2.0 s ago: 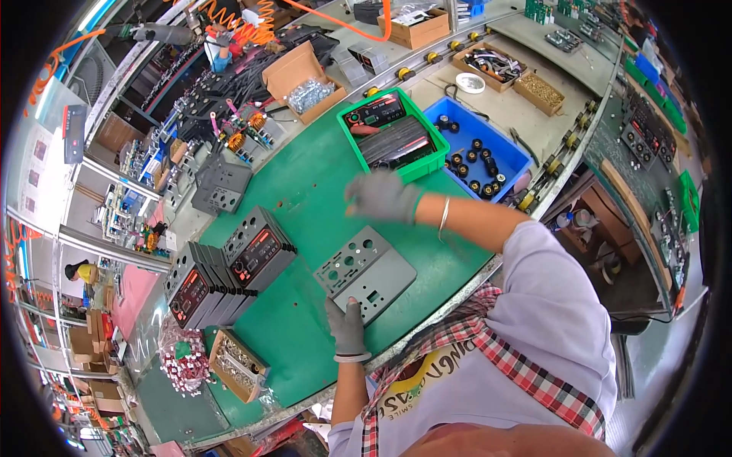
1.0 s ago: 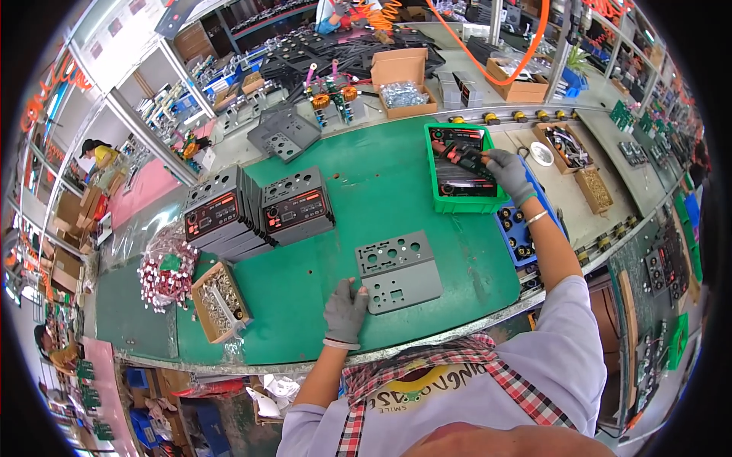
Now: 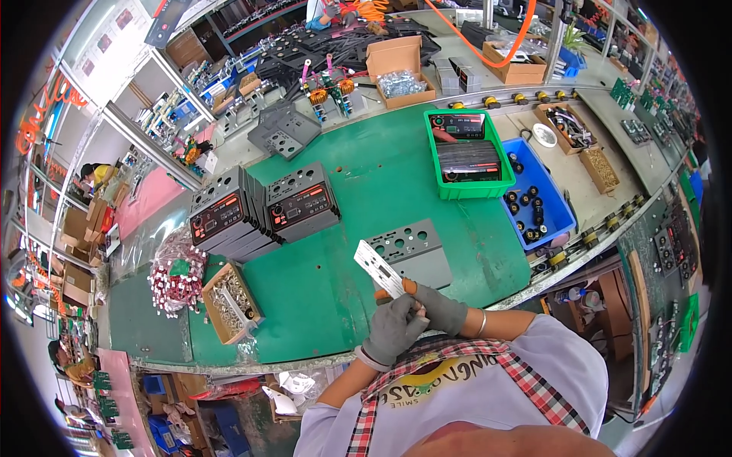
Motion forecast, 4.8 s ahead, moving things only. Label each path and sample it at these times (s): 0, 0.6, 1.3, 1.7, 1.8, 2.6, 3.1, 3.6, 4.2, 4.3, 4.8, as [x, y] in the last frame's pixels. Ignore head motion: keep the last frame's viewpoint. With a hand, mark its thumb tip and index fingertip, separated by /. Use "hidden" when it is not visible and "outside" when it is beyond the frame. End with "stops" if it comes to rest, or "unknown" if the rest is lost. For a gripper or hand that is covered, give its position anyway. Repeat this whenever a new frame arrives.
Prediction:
black and orange printed faceplate sticker: [381, 271] [379, 314] [387, 290] [390, 291] [399, 295] [392, 308] [413, 313] [412, 279] stops
white sticker backing paper: [381, 271] [351, 318] [279, 402] [279, 400] [279, 400] [279, 400] [279, 400] hidden hidden hidden hidden
left hand: [424, 312]/[415, 309] [329, 319]/[324, 318] [289, 415]/[285, 415] [328, 396]/[321, 397] [350, 396]/[347, 399] [356, 335]/[358, 339] [380, 334]/[368, 341] [379, 294]/[374, 305] stops
right hand: [405, 281]/[381, 293] [394, 325]/[369, 310] [419, 293]/[389, 290] [420, 309]/[397, 286] [424, 322]/[404, 289] [437, 310]/[428, 265] [457, 302]/[460, 305] [450, 266]/[454, 267] stops

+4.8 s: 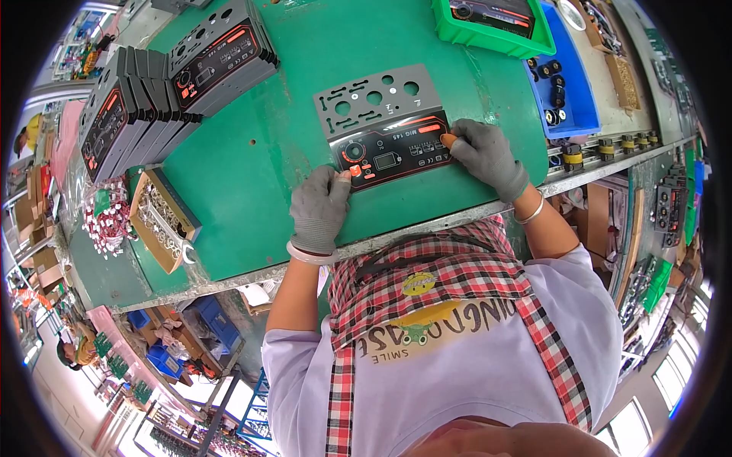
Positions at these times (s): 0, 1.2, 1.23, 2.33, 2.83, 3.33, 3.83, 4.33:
gray metal panel with cutouts: outside outside outside outside outside outside [430, 112] [406, 136]
left hand: [346, 173]/[339, 185] [341, 169]/[336, 187] [341, 168]/[336, 186] [268, 28]/[251, 17] [210, 8]/[209, 9] outside [411, 68]/[382, 47] [376, 183]/[352, 167]
right hand: [451, 139]/[454, 139] [441, 139]/[449, 136] [441, 138]/[450, 135] [477, 129]/[477, 115] [476, 146]/[471, 131] [470, 137]/[465, 124] [481, 128]/[494, 82] [464, 141]/[471, 98]

